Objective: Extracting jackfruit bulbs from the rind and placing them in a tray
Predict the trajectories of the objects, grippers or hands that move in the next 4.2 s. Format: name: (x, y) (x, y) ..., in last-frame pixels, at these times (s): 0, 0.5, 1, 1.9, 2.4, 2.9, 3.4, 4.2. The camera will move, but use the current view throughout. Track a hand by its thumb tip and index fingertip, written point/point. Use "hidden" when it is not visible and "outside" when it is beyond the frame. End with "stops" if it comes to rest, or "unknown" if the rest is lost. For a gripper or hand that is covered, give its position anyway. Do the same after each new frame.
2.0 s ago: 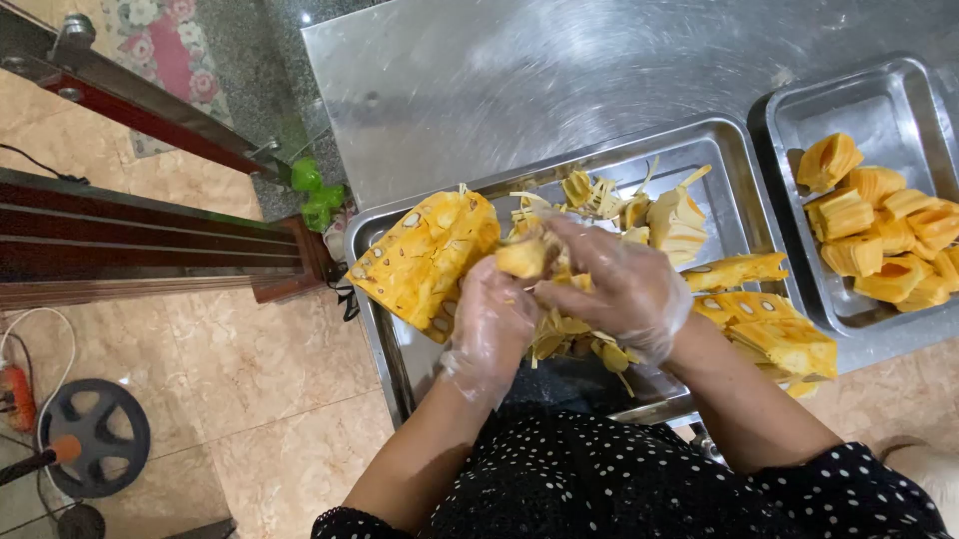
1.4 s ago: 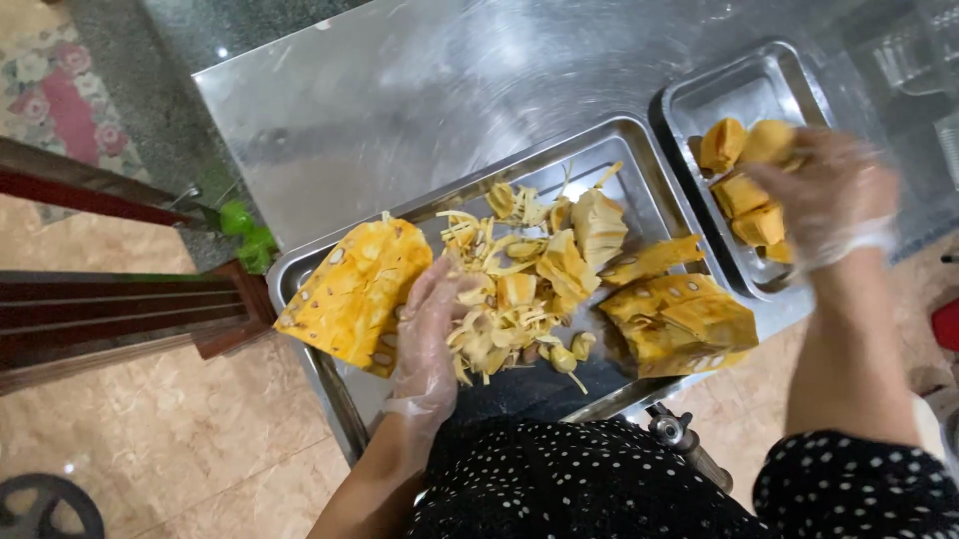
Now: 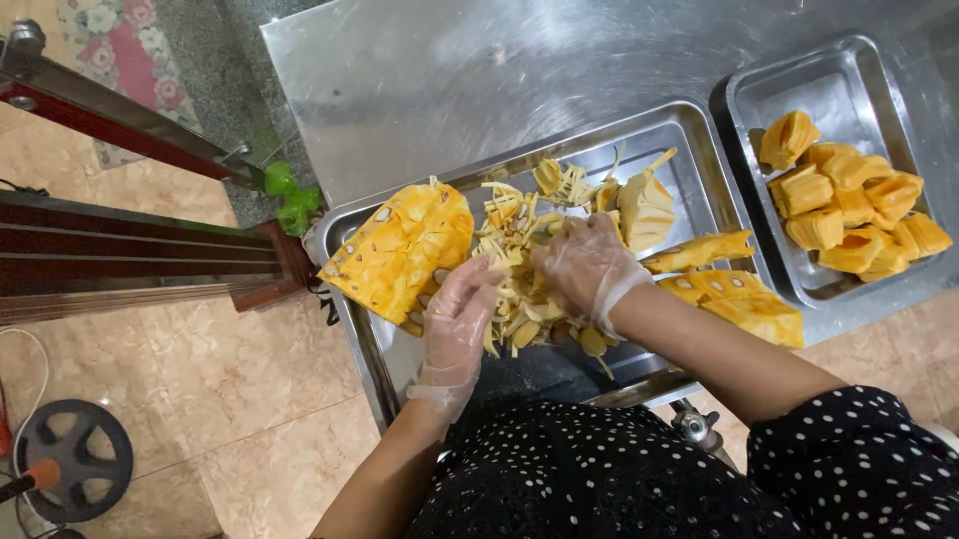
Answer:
yellow jackfruit bulb: (550, 274) (534, 285) (510, 262) (519, 270) (514, 266) (513, 274) (519, 272) (527, 276)
left hand: (492, 285)/(484, 257) (512, 285)/(501, 239) (520, 283)/(496, 220) (532, 292)/(519, 243) (524, 288)/(504, 229) (512, 302)/(510, 238) (512, 296)/(490, 231) (520, 299)/(504, 242)
right hand: (553, 287)/(537, 261) (544, 303)/(540, 217) (535, 276)/(538, 259) (529, 276)/(536, 269) (528, 269)/(533, 268) (557, 230)/(559, 228) (539, 265)/(536, 251) (550, 277)/(550, 254)

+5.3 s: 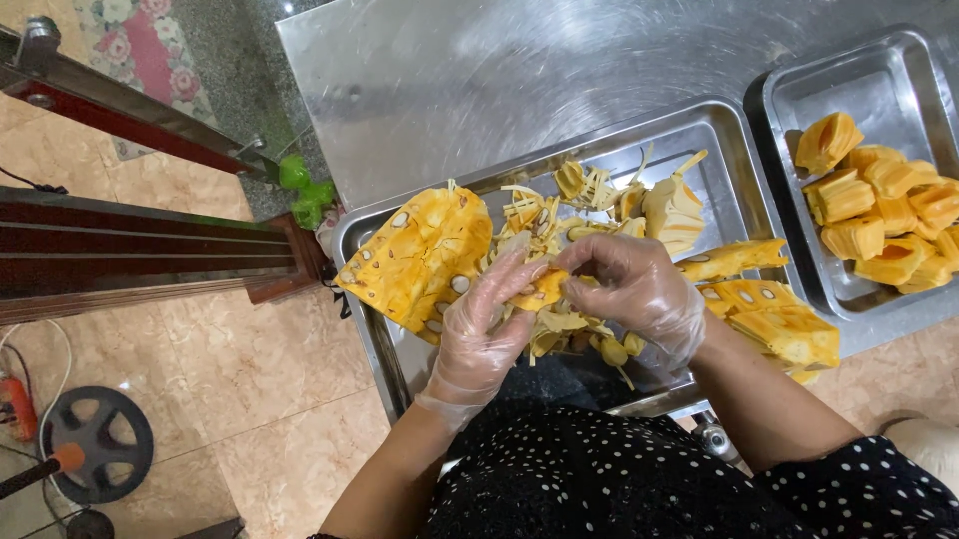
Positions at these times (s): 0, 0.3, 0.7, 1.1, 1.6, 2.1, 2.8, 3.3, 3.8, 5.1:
yellow jackfruit bulb: (541, 289) (541, 290) (526, 274) (529, 270) (522, 272) (532, 277) (543, 294) (538, 287) (526, 269) (542, 261)
left hand: (536, 315)/(532, 264) (524, 316)/(509, 253) (517, 296)/(509, 248) (544, 294)/(521, 244) (551, 292)/(513, 241) (541, 296)/(516, 236) (545, 316)/(499, 227) (532, 314)/(493, 215) (507, 273)/(512, 248) (542, 270)/(525, 253)
right hand: (563, 289)/(560, 267) (570, 288)/(565, 270) (574, 270)/(581, 250) (587, 266)/(575, 245) (576, 265)/(582, 263) (563, 273)/(559, 243) (568, 289)/(568, 277) (594, 256)/(602, 256) (572, 281)/(579, 280) (549, 267)/(554, 242)

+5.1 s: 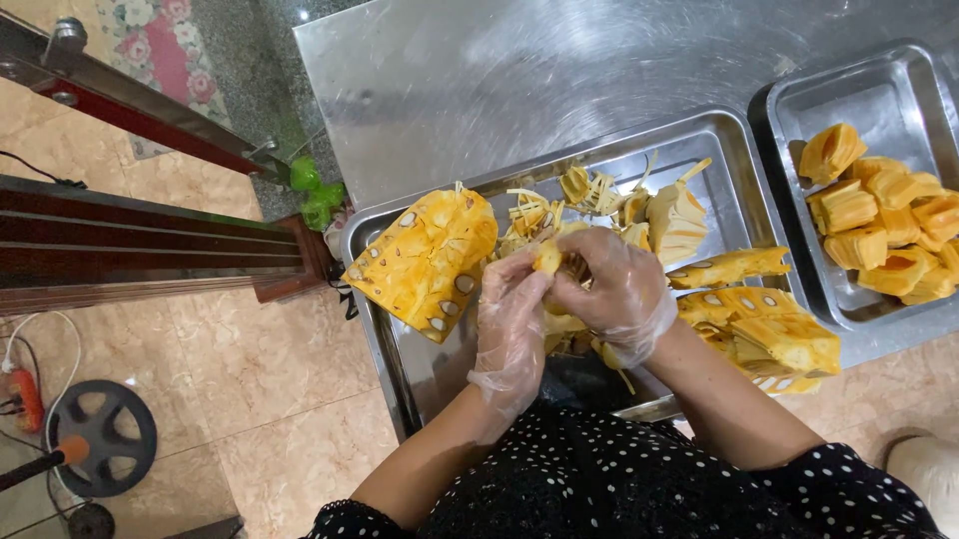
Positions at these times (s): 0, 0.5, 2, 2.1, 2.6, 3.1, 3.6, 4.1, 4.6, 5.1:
yellow jackfruit bulb: (547, 260) (541, 270) (534, 256) (533, 252) (540, 251) (545, 253) (541, 256) (532, 256) (524, 262) (524, 261)
left hand: (546, 269)/(531, 252) (549, 284)/(533, 251) (529, 263)/(522, 241) (523, 264)/(522, 239) (535, 274)/(531, 242) (530, 258)/(526, 235) (544, 274)/(534, 236) stops
right hand: (553, 267)/(559, 242) (545, 279)/(550, 257) (560, 260)/(563, 261) (539, 264)/(542, 259) (537, 271)/(547, 266) (570, 253)/(569, 248) (565, 251)/(556, 244) (549, 263)/(552, 257) (550, 272)/(550, 266) (530, 261)/(543, 254)

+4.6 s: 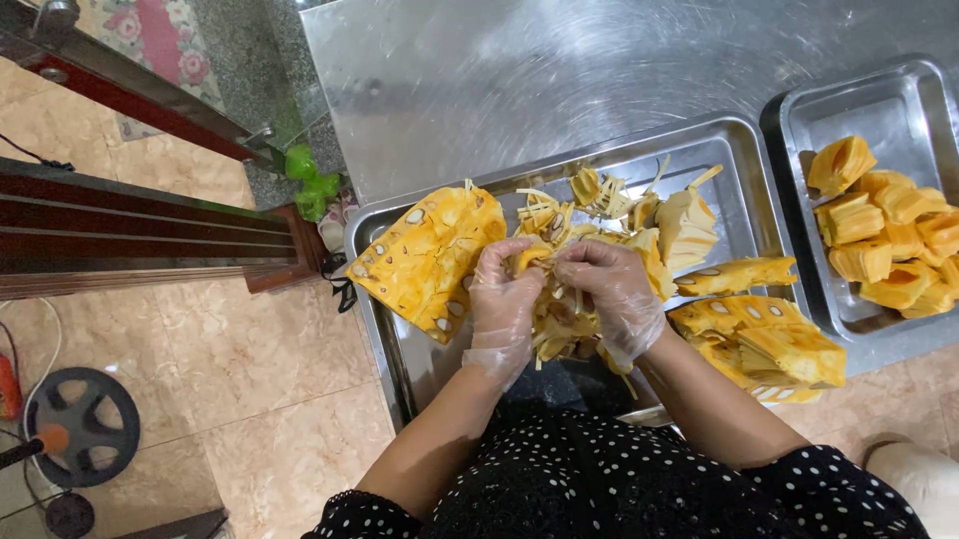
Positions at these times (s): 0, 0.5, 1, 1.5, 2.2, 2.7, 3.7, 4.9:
yellow jackfruit bulb: (530, 259) (532, 259) (538, 255) (537, 253) (540, 254) (512, 245) (530, 254) (518, 264)
left hand: (537, 274)/(526, 242) (545, 272)/(538, 235) (541, 266)/(528, 239) (542, 260)/(526, 228) (534, 256)/(526, 233) (511, 243)/(511, 219) (523, 258)/(516, 233) (511, 267)/(504, 240)
right hand: (557, 270)/(557, 264) (536, 259)/(549, 252) (556, 259)/(568, 266) (564, 257)/(555, 239) (578, 253)/(575, 246) (612, 233)/(615, 226) (588, 291)/(611, 209) (614, 292)/(612, 214)

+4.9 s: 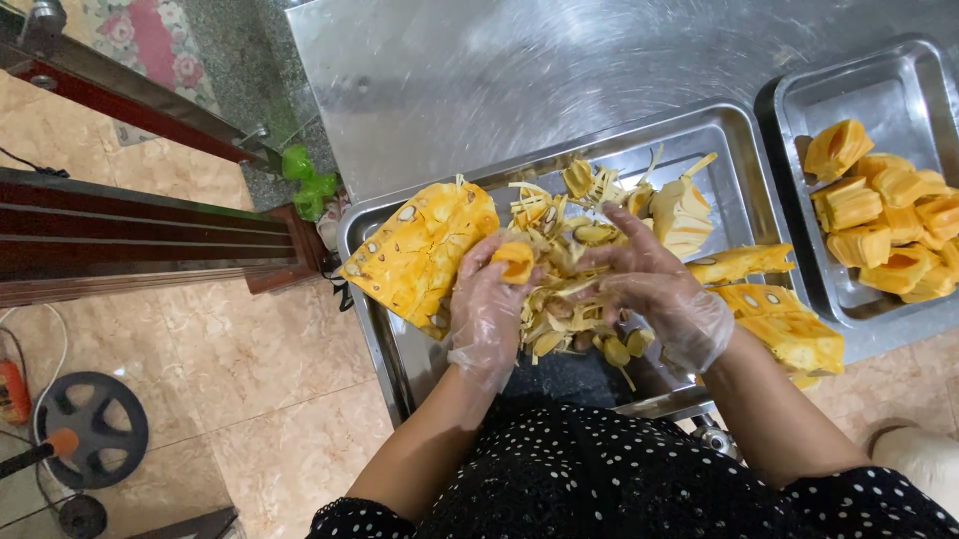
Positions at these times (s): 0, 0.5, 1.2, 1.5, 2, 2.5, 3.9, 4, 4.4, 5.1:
yellow jackfruit bulb: (512, 262) (529, 271) (548, 257) (709, 206) outside (914, 245) stops
bunch of pale jackfruit fibers: (560, 295) (560, 295) (560, 295) (560, 295) (560, 295) (560, 295) (539, 291) (541, 295) (553, 302) (546, 290)
left hand: (506, 265)/(499, 238) (520, 272)/(516, 245) (537, 262)/(530, 230) (518, 251)/(506, 227) (533, 273)/(543, 247) (531, 276)/(538, 251) (474, 261)/(474, 222) (519, 277)/(515, 242) (546, 297)/(547, 294) (544, 309)/(537, 267)
right hand: (610, 288)/(607, 209) (590, 303)/(584, 233) (532, 287)/(552, 246) (670, 234)/(700, 196) (953, 247)/outside outside (561, 315)/(566, 305) (557, 313)/(564, 298) (563, 318)/(558, 300) (554, 292)/(548, 229)

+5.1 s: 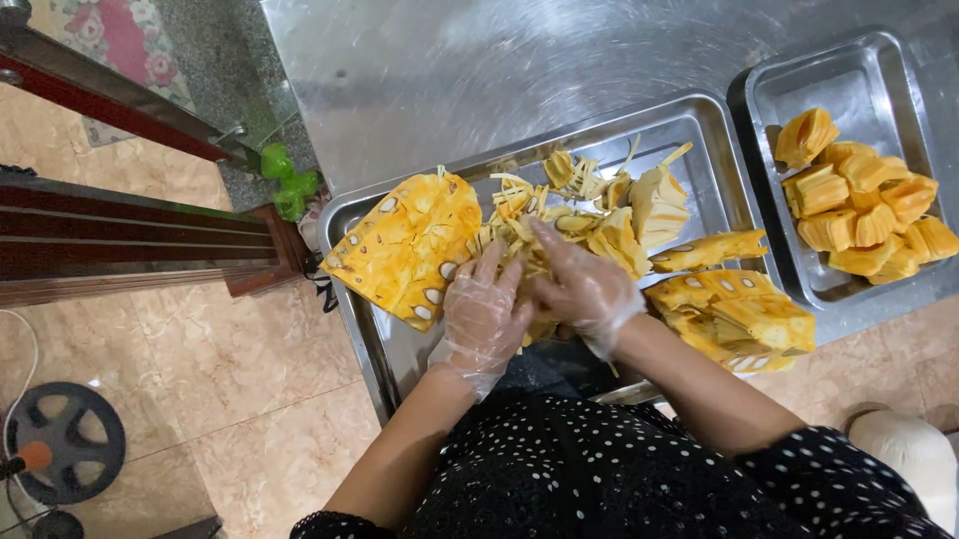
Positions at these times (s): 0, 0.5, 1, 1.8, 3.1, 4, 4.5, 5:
bunch of pale jackfruit fibers: (529, 280) (526, 283) (535, 284) (518, 282) (541, 271) (531, 286) (526, 285) (552, 283)
left hand: (527, 298)/(519, 256) (478, 280)/(491, 258) (465, 279)/(508, 260) (426, 283)/(462, 263) (561, 292)/(546, 283) (490, 268)/(499, 264) (460, 259)/(471, 253) (525, 263)/(528, 240)
right hand: (536, 280)/(529, 218) (577, 289)/(558, 200) (544, 252)/(546, 245) (551, 266)/(542, 203) (594, 277)/(594, 196) (558, 284)/(555, 267) (572, 302)/(553, 258) (587, 301)/(565, 264)

